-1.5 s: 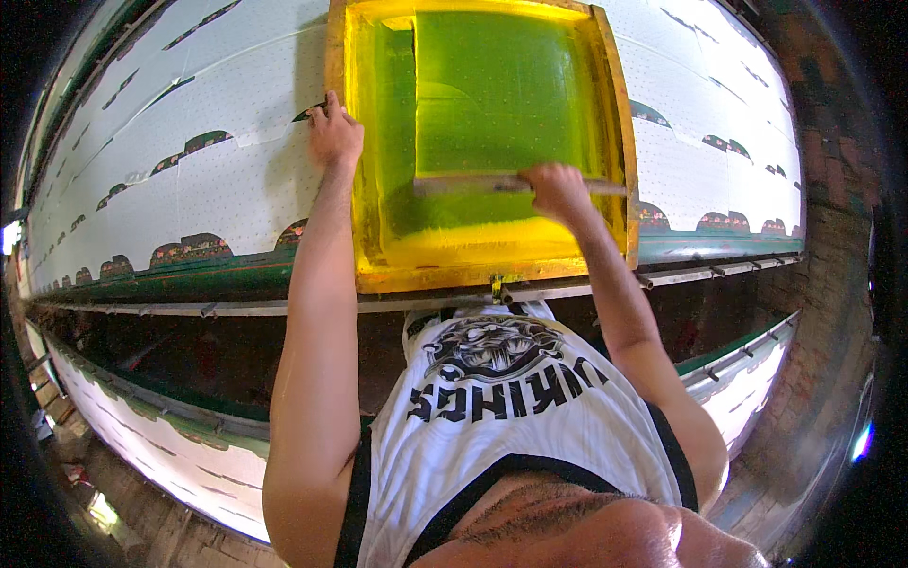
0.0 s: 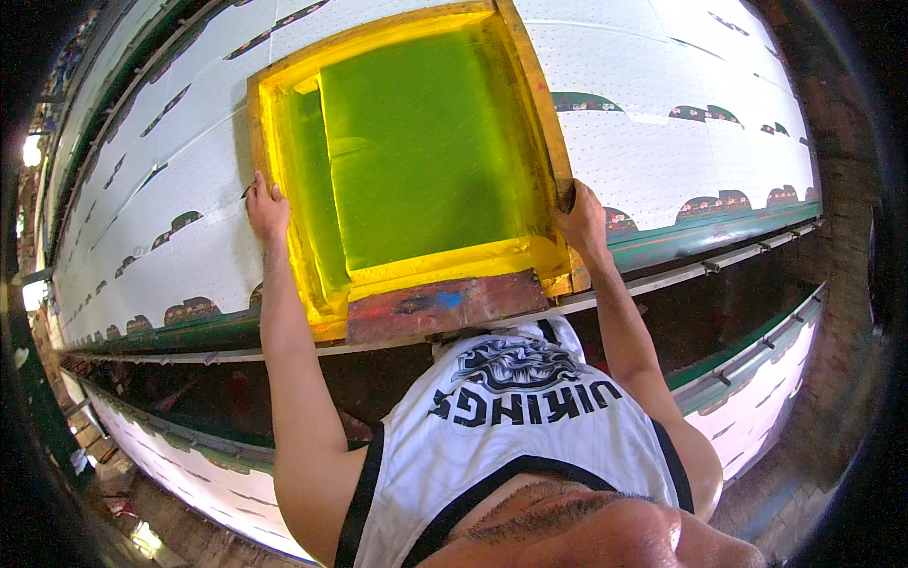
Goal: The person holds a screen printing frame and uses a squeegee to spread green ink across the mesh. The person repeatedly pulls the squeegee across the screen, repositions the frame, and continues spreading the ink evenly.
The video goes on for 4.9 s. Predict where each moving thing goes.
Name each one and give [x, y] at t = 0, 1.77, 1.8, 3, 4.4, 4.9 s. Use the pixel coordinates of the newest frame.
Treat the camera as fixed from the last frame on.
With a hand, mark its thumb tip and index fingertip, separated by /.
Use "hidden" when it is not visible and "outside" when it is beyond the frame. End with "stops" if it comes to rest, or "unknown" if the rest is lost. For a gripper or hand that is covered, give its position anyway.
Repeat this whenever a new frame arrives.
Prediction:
wooden screen printing frame with green mesh: [414, 159] [685, 141] [684, 140] [665, 145] [666, 146] [664, 135]
paint-stained wooden squeegee: [445, 307] [445, 307] [445, 307] [651, 130] [589, 42] [646, 204]
left hand: [276, 186]/[258, 173] [575, 119]/[559, 97] [574, 119]/[559, 97] [580, 114]/[566, 97] [582, 119]/[569, 103] [580, 107]/[564, 96]
right hand: [555, 208]/[570, 187] [743, 190]/[757, 164] [742, 190]/[756, 165] [693, 142]/[687, 131] [648, 47]/[640, 45] [698, 205]/[694, 203]

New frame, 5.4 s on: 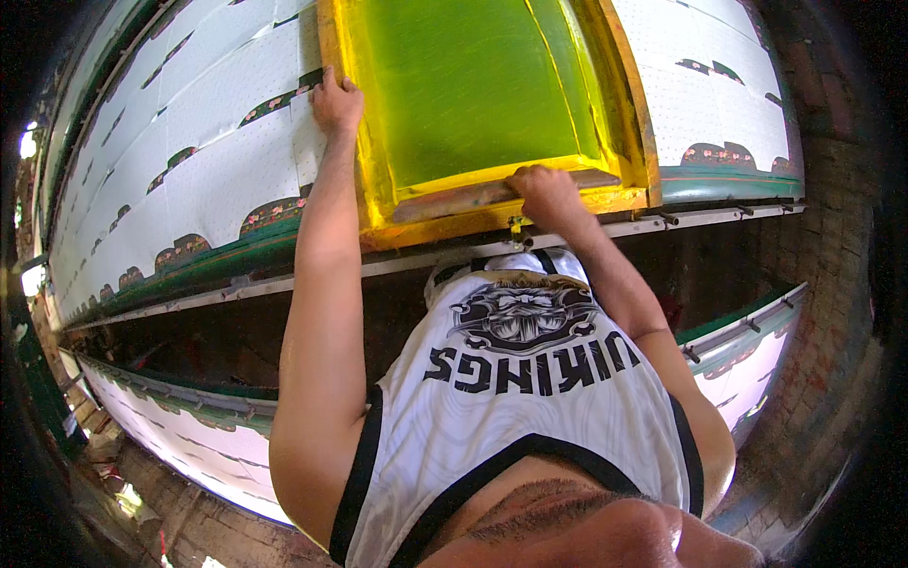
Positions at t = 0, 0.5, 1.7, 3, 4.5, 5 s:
wooden screen printing frame with green mesh: [475, 82] [497, 82] [639, 75] [695, 97] stops
paint-stained wooden squeegee: [504, 193] [457, 248] [457, 248] [739, 193] [692, 10] [724, 119]
left hand: [348, 79]/[330, 69] [341, 88]/[317, 77] [451, 23]/[423, 9] [633, 62]/[619, 46] [635, 54]/[620, 49] [636, 50]/[619, 43]
right hand: [525, 199]/[520, 189] [634, 146]/[642, 128] [731, 125]/[734, 109] [747, 208]/[742, 187] [699, 13]/[691, 11] [731, 121]/[722, 117]

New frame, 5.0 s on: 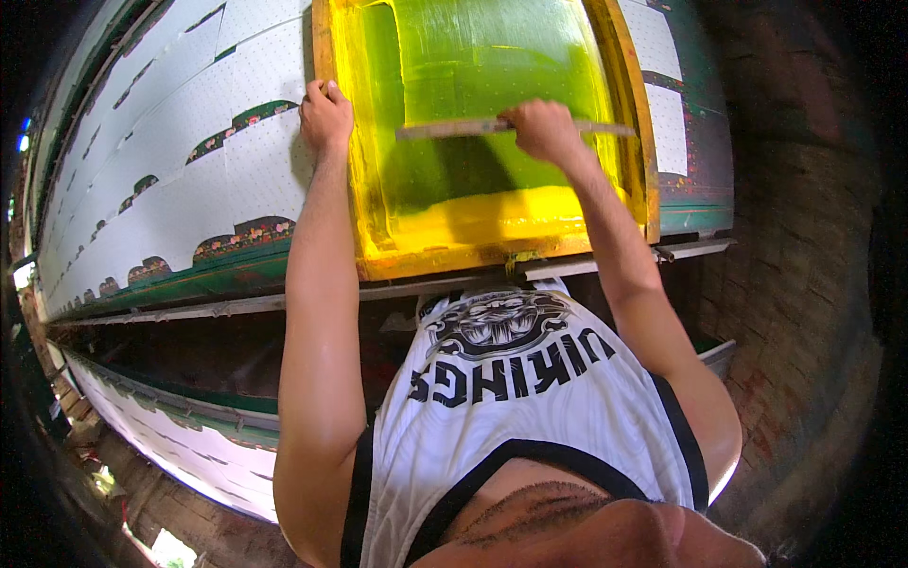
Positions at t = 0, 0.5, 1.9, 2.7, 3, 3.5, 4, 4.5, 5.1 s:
wooden screen printing frame with green mesh: [485, 102] [490, 101] [501, 93] [518, 99] [514, 103] [479, 97] [419, 72] [373, 57] [370, 46]
paint-stained wooden squeegee: [514, 128] [522, 209] [524, 237] stops
left hand: [333, 86]/[319, 85] [345, 89]/[323, 80] [325, 98]/[299, 117] [330, 75]/[300, 93] [333, 78]/[303, 94] [316, 99]/[290, 120] [286, 141]/[274, 163] [276, 157]/[268, 181] [302, 163]/[302, 190]
right hand: [522, 131]/[510, 126] [532, 215]/[515, 201] [631, 188]/[645, 148] [624, 191]/[640, 154] [627, 182]/[636, 148] [600, 152]/[615, 125] [545, 93]/[551, 59] [491, 30]/outside outside

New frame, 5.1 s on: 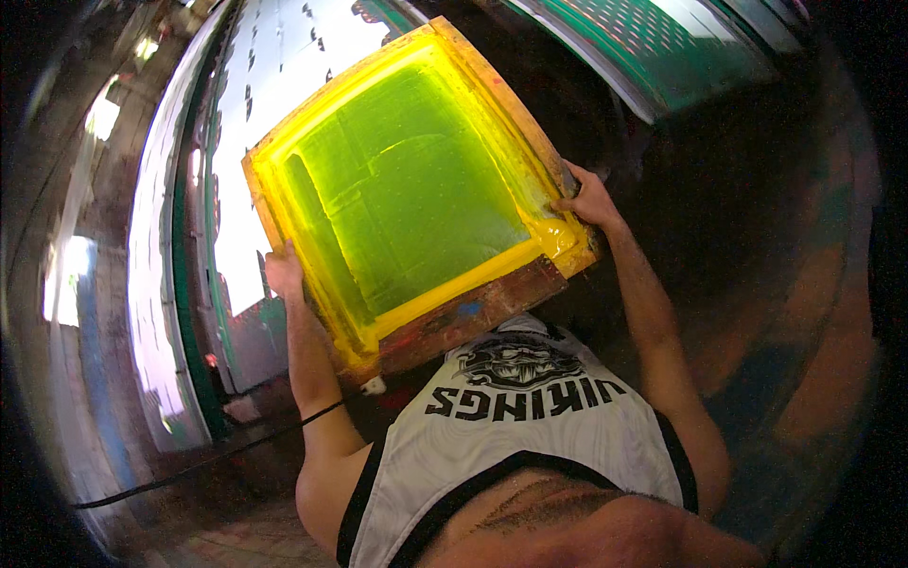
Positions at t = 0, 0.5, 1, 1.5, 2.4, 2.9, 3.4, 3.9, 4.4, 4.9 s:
wooden screen printing frame with green mesh: [411, 195] [415, 164] [422, 150] [411, 142] [387, 45] [404, 14] [410, 12] [411, 20] [402, 9] [400, 20]
left hand: [292, 240]/[279, 257] [298, 254]/[291, 276] [307, 278]/[300, 308] [309, 267]/[303, 297] [283, 111]/[267, 136] [309, 43]/[292, 58] [325, 44]/[313, 58] [330, 55]/[317, 68] [335, 51]/[310, 56] [335, 50]/[312, 54]
right hand: [554, 210]/[558, 163] [548, 131]/[532, 96] [523, 85]/[498, 64] [497, 76]/[479, 61] [455, 10]/[444, 9] outside outside [479, 2]/[466, 0] outside outside

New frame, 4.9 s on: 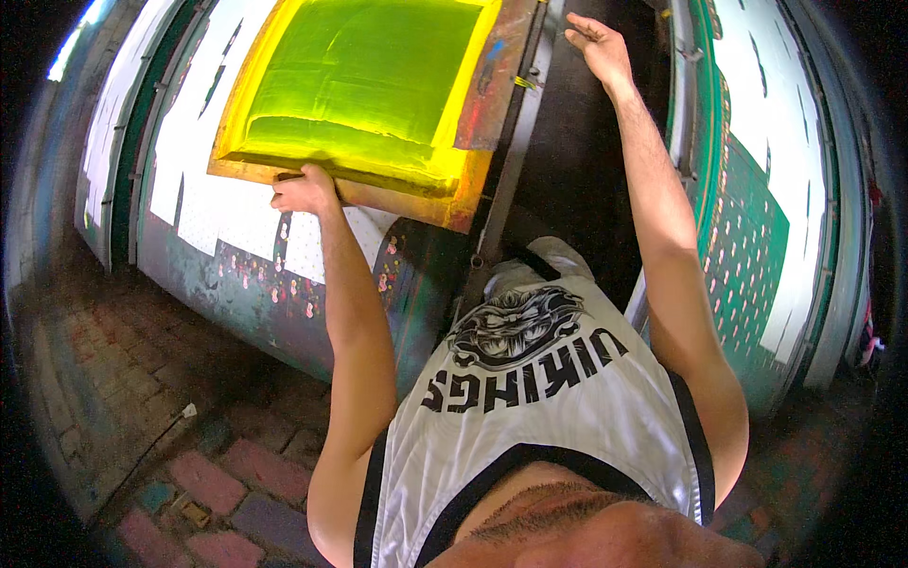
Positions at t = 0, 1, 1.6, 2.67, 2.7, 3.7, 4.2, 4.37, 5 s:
wooden screen printing frame with green mesh: [372, 78] [390, 91] [394, 90] [394, 88] [393, 88] [380, 83] [379, 95] [372, 75] [386, 81]
paint-stained wooden squeegee: [495, 68] [495, 68] [495, 68] [495, 68] [501, 70] [385, 62] [276, 75] [273, 42] [387, 55]
left hand: [304, 171]/[280, 185] [306, 182]/[277, 190] [303, 191]/[278, 195] [308, 195]/[284, 213] [307, 195]/[283, 213] [304, 185]/[281, 206] [312, 195]/[288, 216] [305, 182]/[281, 203] [303, 182]/[286, 201]
right hand: [567, 33]/[568, 17] outside outside [513, 29]/[487, 29] [523, 37]/[494, 38] [406, 41]/[380, 48] [286, 44]/[284, 44] [279, 27]/[275, 27] [399, 32]/[389, 41]

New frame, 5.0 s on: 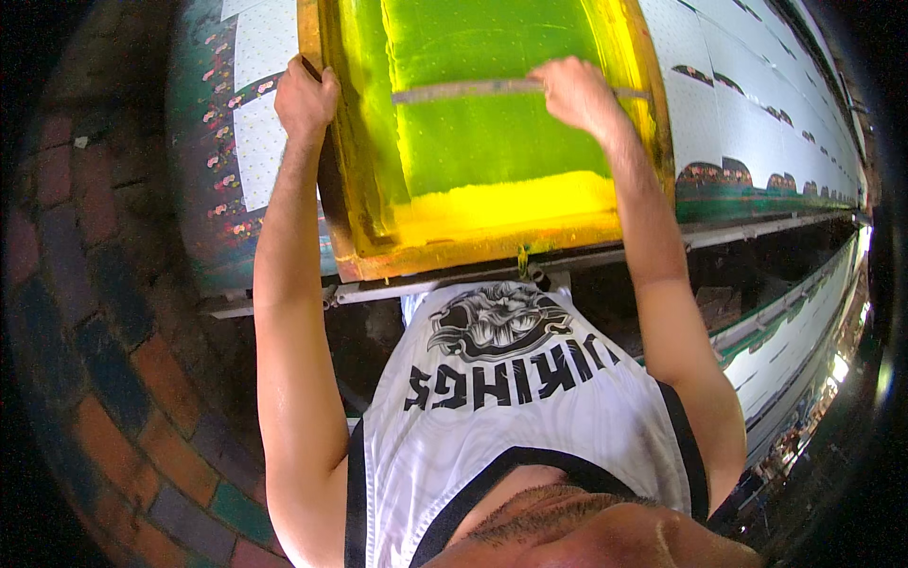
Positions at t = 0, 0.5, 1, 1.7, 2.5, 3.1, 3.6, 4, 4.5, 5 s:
wooden screen printing frame with green mesh: [490, 97] [493, 85] [481, 92] [513, 84] [450, 81] [443, 90] [505, 85] [510, 82] [560, 70] [566, 70]
paint-stained wooden squeegee: [519, 89] [537, 194] [547, 239] stops
left hand: [330, 69]/[303, 62] [330, 64]/[305, 65] [320, 70]/[298, 73] [313, 76]/[288, 85] [305, 86]/[275, 88] [300, 92]/[268, 104] [314, 79]/[295, 100] [297, 81]/[279, 99] [345, 70]/[324, 80] [383, 63]/[358, 77]
right hand: [554, 94]/[540, 84] [563, 203]/[555, 193] [624, 198]/[631, 169] [642, 158]/[653, 134] [739, 115]/[739, 97] [687, 129]/[687, 124] [635, 131]/[651, 108] [657, 121]/[667, 99] [689, 97]/[706, 73] [713, 105]/[725, 80]

